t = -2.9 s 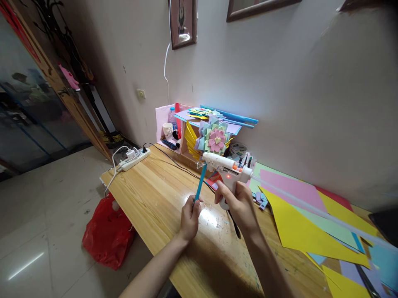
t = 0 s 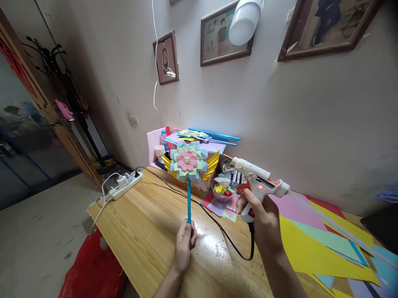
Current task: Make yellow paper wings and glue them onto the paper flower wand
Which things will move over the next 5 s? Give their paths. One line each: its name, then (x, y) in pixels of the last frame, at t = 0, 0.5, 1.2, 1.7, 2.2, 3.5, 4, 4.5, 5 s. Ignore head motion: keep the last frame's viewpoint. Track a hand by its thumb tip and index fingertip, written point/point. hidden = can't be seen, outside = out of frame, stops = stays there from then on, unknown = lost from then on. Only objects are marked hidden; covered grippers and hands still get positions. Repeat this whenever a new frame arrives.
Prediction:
paper flower wand with yellow wings: (188, 168) (198, 169) (186, 167) (141, 168) (154, 187) outside outside (386, 222) (344, 223)
white hot glue gun: (260, 182) (239, 181) (250, 180) (184, 202) (168, 211) (167, 206) stops
large cut yellow paper sheet: (308, 255) (308, 255) (308, 255) (308, 255) (308, 255) (308, 255) (323, 242) (296, 204) (373, 228)
left hand: (190, 222)/(195, 232) (194, 226)/(199, 235) (188, 222)/(193, 227) (161, 222)/(168, 222) (173, 288)/(185, 292) (306, 270)/(300, 267) (295, 227)/(291, 226) (285, 199)/(277, 193) (368, 273)/(355, 281)
right hand: (244, 189)/(240, 198) (231, 189)/(235, 207) (240, 189)/(239, 203) (178, 210)/(177, 219) (173, 231)/(173, 218) outside outside (395, 293)/(377, 284) (353, 289)/(340, 282)

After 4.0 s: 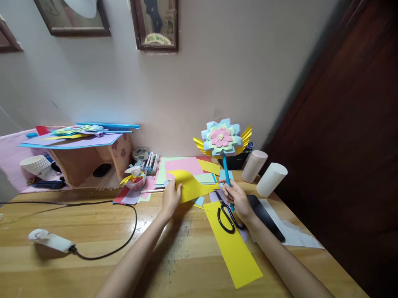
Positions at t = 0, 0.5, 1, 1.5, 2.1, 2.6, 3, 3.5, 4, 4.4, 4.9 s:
paper flower wand with yellow wings: (223, 146) (206, 160) (195, 169) (179, 160) (204, 167) (203, 166) (193, 174) (186, 174) (185, 174) (185, 174) (196, 163)
large cut yellow paper sheet: (190, 185) (179, 168) (175, 166) stops
blue and purple paper bow: (171, 185) (171, 185) (171, 185) (171, 185) (171, 185) (175, 184) (171, 183) (188, 189) (188, 187) (188, 187) (185, 186)
left hand: (181, 184)/(180, 185) (179, 167)/(176, 165) (203, 190)/(203, 198) (190, 181)/(189, 186) (172, 178)/(170, 179) (176, 182)/(169, 185) (168, 179)/(165, 183) (186, 184)/(182, 190) (183, 184)/(181, 187) (182, 182)/(180, 188) (178, 181)/(178, 180)
right hand: (225, 183)/(220, 182) (210, 193)/(208, 193) (199, 203)/(197, 203) (216, 206)/(215, 207) (200, 203)/(203, 207) (200, 202)/(203, 206) (193, 208)/(197, 213) (186, 217)/(188, 221) (186, 218)/(189, 222) (187, 217)/(188, 222) (198, 199)/(198, 203)

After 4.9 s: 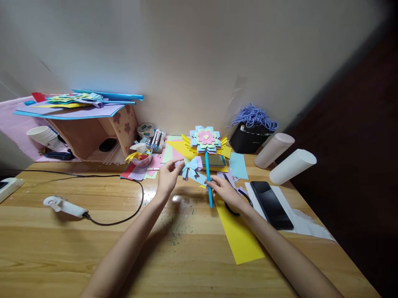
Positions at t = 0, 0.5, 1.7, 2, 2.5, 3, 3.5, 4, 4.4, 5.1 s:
paper flower wand with yellow wings: (206, 144) (185, 144) (187, 149) stops
blue and purple paper bow: (192, 167) (174, 184) stops
rectangular yellow paper strip: (239, 232) (239, 232) (239, 209) stops
small pink paper piece: hidden hidden hidden hidden (152, 163) (151, 166) (157, 158) (190, 197) (199, 207) (199, 207)
left hand: (185, 163)/(185, 161) (169, 177)/(169, 176) (224, 183)/(220, 175) (190, 176)/(191, 176) (130, 188)/(132, 183) (143, 189)/(149, 184) (144, 186)/(148, 181) (190, 193)/(188, 193) (208, 201)/(203, 206) (204, 198)/(209, 204)
right hand: (205, 182)/(205, 185) (211, 156)/(209, 162) (241, 199)/(247, 197) (234, 201)/(236, 199) (144, 179)/(143, 183) (159, 165)/(159, 163) (156, 156)/(159, 157) (197, 192)/(199, 190) (204, 198)/(209, 189) (205, 202)/(200, 199)

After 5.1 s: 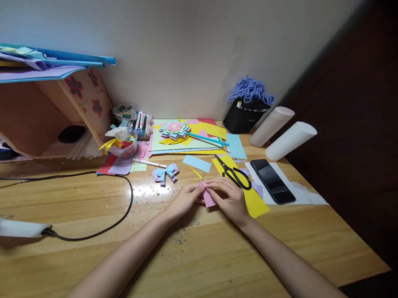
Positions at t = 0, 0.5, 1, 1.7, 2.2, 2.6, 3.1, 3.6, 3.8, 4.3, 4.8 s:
small pink paper piece: (208, 196) (207, 195) (209, 208) (209, 194) (207, 194) (206, 194) (207, 193) (207, 193) (208, 193) (207, 195) (204, 189)
left hand: (209, 185)/(213, 191) (210, 189)/(215, 191) (214, 197)/(216, 209) (212, 192)/(211, 199) (213, 195)/(207, 202) (212, 193)/(207, 202) (213, 191)/(212, 201) (214, 195)/(211, 199) (213, 194)/(208, 202) (214, 196)/(212, 203) (212, 192)/(211, 197)
right hand: (209, 189)/(204, 187) (208, 190)/(202, 187) (207, 189)/(208, 193) (209, 187)/(210, 190) (209, 186)/(213, 191) (208, 187)/(214, 192) (208, 188)/(213, 193) (210, 189)/(211, 188) (210, 188)/(210, 189) (210, 193)/(210, 195) (210, 193)/(211, 196)

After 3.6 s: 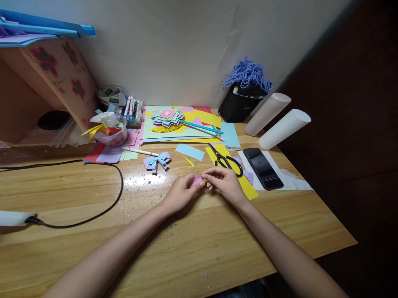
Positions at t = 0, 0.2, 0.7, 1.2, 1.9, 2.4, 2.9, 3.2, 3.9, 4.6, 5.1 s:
black scissors: (224, 161) (224, 161) (224, 161) (224, 161) (224, 161) (224, 161) (224, 161) (224, 161) (222, 162) (209, 186) (207, 188)
small pink paper piece: (197, 180) (198, 180) (197, 182) (194, 176) (195, 176) (195, 176) (199, 180) (205, 178) (200, 167) (187, 144) (198, 159)
left hand: (205, 182)/(202, 186) (203, 181)/(199, 189) (205, 183)/(202, 190) (203, 179)/(202, 184) (202, 179)/(200, 184) (202, 177)/(203, 181) (206, 187)/(203, 188) (202, 179)/(199, 184) (197, 170)/(195, 176) (182, 152)/(179, 155) (190, 167)/(190, 170)
right hand: (201, 176)/(203, 176) (201, 176)/(202, 176) (201, 181)/(201, 182) (201, 180)/(203, 183) (201, 181)/(202, 185) (205, 183)/(200, 184) (203, 182)/(201, 180) (204, 178)/(205, 178) (225, 170)/(229, 164) (229, 189)/(202, 199) (220, 192)/(201, 200)

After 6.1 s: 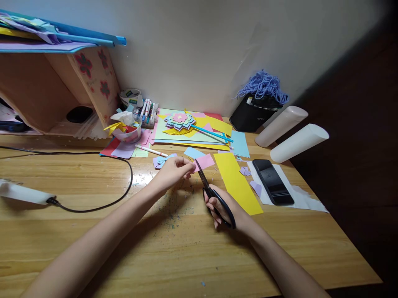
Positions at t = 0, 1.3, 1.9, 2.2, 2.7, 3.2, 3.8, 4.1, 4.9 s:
black scissors: (210, 192) (223, 177) (219, 177) (215, 179) (232, 171) (232, 172) (236, 174) stops
small pink paper piece: (205, 162) (193, 193) (193, 192) (193, 192) (193, 192) (194, 192) (199, 190) (202, 188) (206, 185)
left hand: (196, 166)/(194, 173) (201, 184)/(198, 187) (208, 189)/(208, 193) (200, 193)/(200, 197) (184, 169)/(182, 175) (194, 196)/(193, 191) (195, 190)/(193, 192) (203, 182)/(201, 187) (209, 182)/(209, 188)
right hand: (209, 198)/(206, 202) (213, 187)/(225, 182) (212, 185)/(220, 182) (210, 188)/(217, 184) (230, 176)/(235, 175) (234, 173)/(236, 167) (209, 188)/(205, 186) (205, 191)/(203, 190) (210, 184)/(211, 188)

